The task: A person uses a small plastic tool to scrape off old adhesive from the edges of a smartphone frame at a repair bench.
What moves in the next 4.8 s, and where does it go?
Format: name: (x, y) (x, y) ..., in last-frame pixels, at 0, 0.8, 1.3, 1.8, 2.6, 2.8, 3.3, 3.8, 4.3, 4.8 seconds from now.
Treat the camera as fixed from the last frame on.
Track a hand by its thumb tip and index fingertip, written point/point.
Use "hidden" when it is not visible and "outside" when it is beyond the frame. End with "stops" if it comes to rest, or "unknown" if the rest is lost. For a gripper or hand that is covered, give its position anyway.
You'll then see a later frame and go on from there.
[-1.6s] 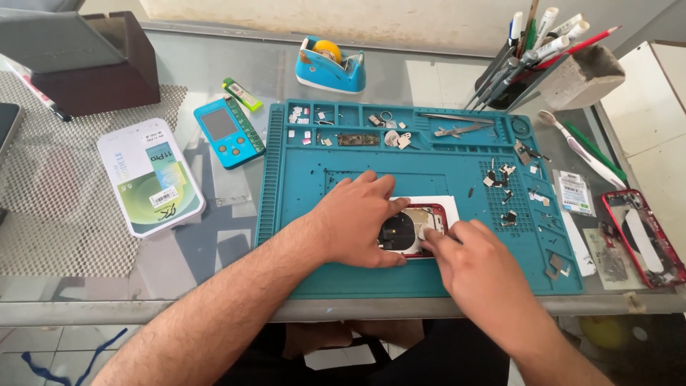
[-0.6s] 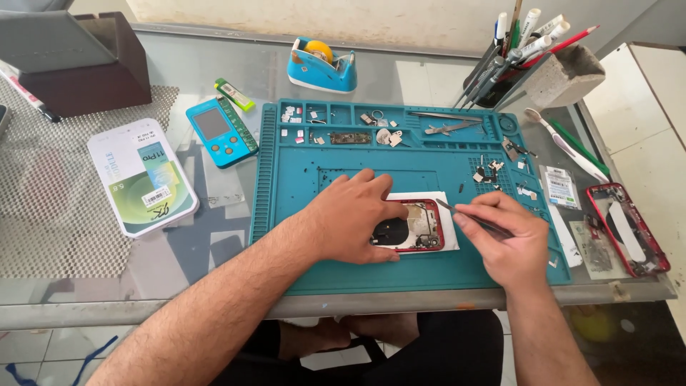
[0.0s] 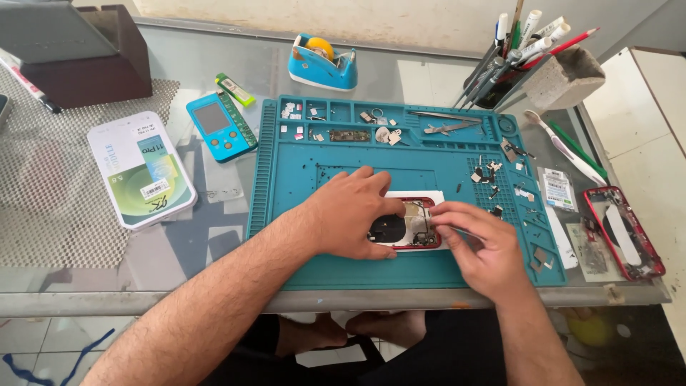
flat silver pry tool: (463, 233) (435, 250) (429, 251) (440, 242) (424, 250) (427, 249) (429, 247) (431, 247) (429, 242) (425, 245)
left hand: (393, 254)/(399, 211) (396, 252)/(393, 198) (400, 257)/(398, 196) (396, 256)/(412, 195) (395, 255)/(402, 215) stops
right hand: (434, 223)/(431, 216) (425, 239)/(416, 238) (440, 244)/(417, 234) (424, 230)/(420, 230) (420, 233)/(409, 236) (421, 232)/(409, 234) stops

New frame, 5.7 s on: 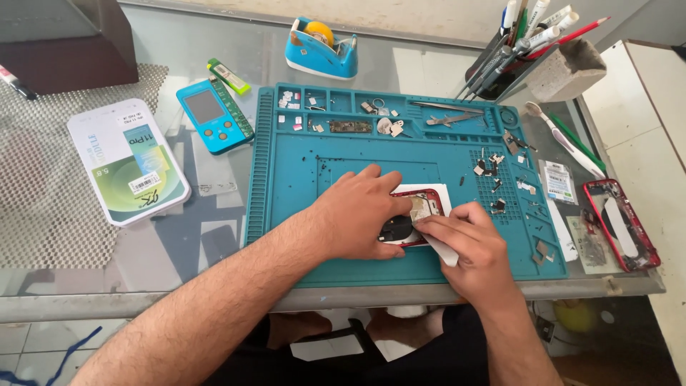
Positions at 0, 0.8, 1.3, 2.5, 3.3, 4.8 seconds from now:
flat silver pry tool: (437, 244) (440, 243) (439, 246) (446, 239) (449, 236) (463, 205)
left hand: (399, 252)/(402, 214) (397, 253)/(402, 215) (401, 258)/(403, 214) (398, 255)/(398, 200) (397, 256)/(399, 199) (397, 254)/(393, 204)
right hand: (428, 226)/(416, 229) (430, 228)/(418, 229) (430, 239)/(418, 230) (433, 223)/(423, 227) (434, 225)/(425, 226) (441, 211)/(437, 206)

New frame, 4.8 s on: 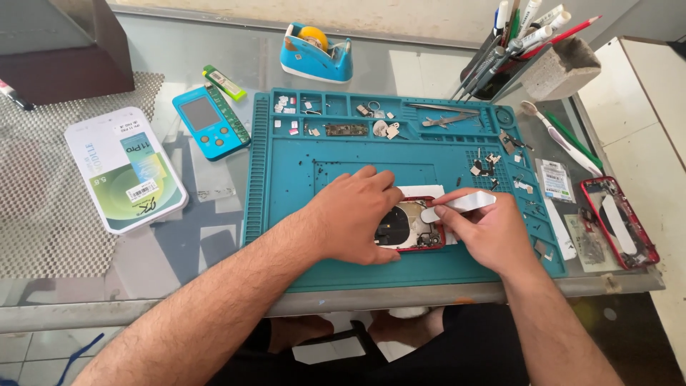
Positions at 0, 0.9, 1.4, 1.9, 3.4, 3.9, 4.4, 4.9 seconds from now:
flat silver pry tool: (460, 205) (448, 201) (445, 206) (444, 204) (440, 207) (439, 203) stops
right hand: (437, 211)/(434, 206) (431, 208)/(425, 205) (426, 212)/(421, 209) (425, 207)/(418, 206) (420, 210)/(413, 213) (421, 203)/(412, 207) stops

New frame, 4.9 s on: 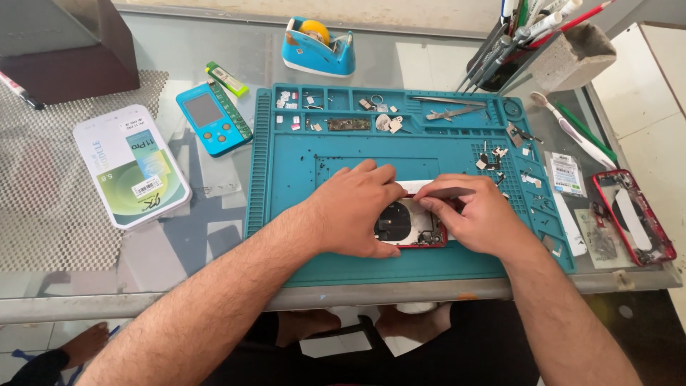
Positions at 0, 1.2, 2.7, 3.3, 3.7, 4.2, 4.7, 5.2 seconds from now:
flat silver pry tool: (443, 194) (445, 194) (487, 180) (514, 165) (566, 134) (620, 54) (623, 49) (659, 38)
right hand: (423, 197)/(415, 202) (424, 201)/(415, 205) (461, 186)/(455, 179) (491, 161)/(480, 152) (547, 131)/(542, 123) (611, 56)/(601, 41) (621, 50)/(616, 43) (641, 39)/(638, 42)

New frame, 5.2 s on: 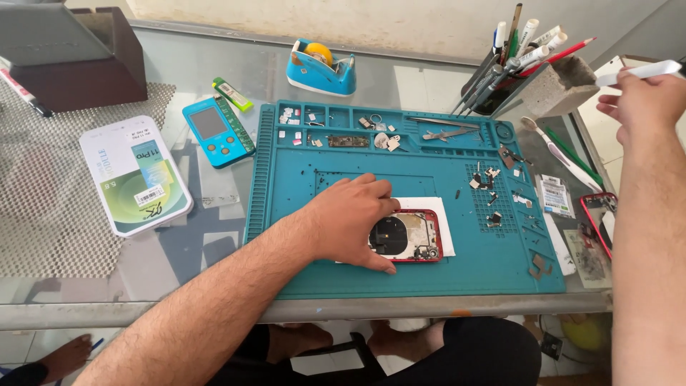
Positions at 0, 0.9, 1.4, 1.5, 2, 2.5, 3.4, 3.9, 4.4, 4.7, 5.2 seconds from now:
flat silver pry tool: (639, 72) (634, 73) (632, 73) (633, 71) (488, 182) (471, 202) (470, 182) (436, 209) (432, 210) (435, 203) (450, 125)
left hand: (393, 275)/(394, 208) (392, 275)/(395, 208) (393, 274)/(395, 209) (394, 275)/(395, 208) (396, 275)/(392, 208) (397, 265)/(391, 202) (398, 262)/(392, 201) (424, 223)/(413, 215) (415, 215)/(398, 225) (413, 205)/(415, 203) (390, 174)/(395, 170)
right hand: (623, 72)/(620, 74) (619, 75)/(615, 84) (615, 74)/(618, 80) (617, 74)/(633, 76) (459, 198)/(455, 195) (447, 205)/(442, 195) (459, 183)/(452, 175) (426, 215)/(422, 207) (429, 215)/(425, 212) (433, 207)/(429, 206) (452, 132)/(451, 129)

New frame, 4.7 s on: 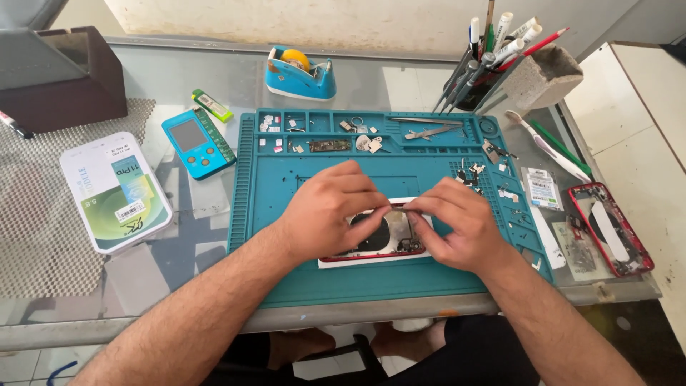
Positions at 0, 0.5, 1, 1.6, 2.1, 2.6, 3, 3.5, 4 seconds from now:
flat silver pry tool: (401, 207) (421, 125) (391, 128) stops
slim metal scraper knife: (434, 132) (434, 132) (432, 125) (429, 117) (431, 198) (425, 233) (424, 246) (417, 242) (415, 237)
left hand: (386, 209)/(387, 207) (362, 178)/(369, 173) (365, 192)/(364, 182) (369, 203)/(367, 186) (389, 210)/(388, 206) (399, 262)/(393, 201) (385, 269)/(378, 200) stops
right hand: (407, 209)/(404, 209) (428, 131)/(427, 128) (415, 140)/(407, 135) (424, 116)/(422, 114) (436, 200)/(442, 196) (427, 246)/(419, 221) (431, 259)/(420, 239) (421, 258)/(413, 237) (428, 256)/(412, 237)

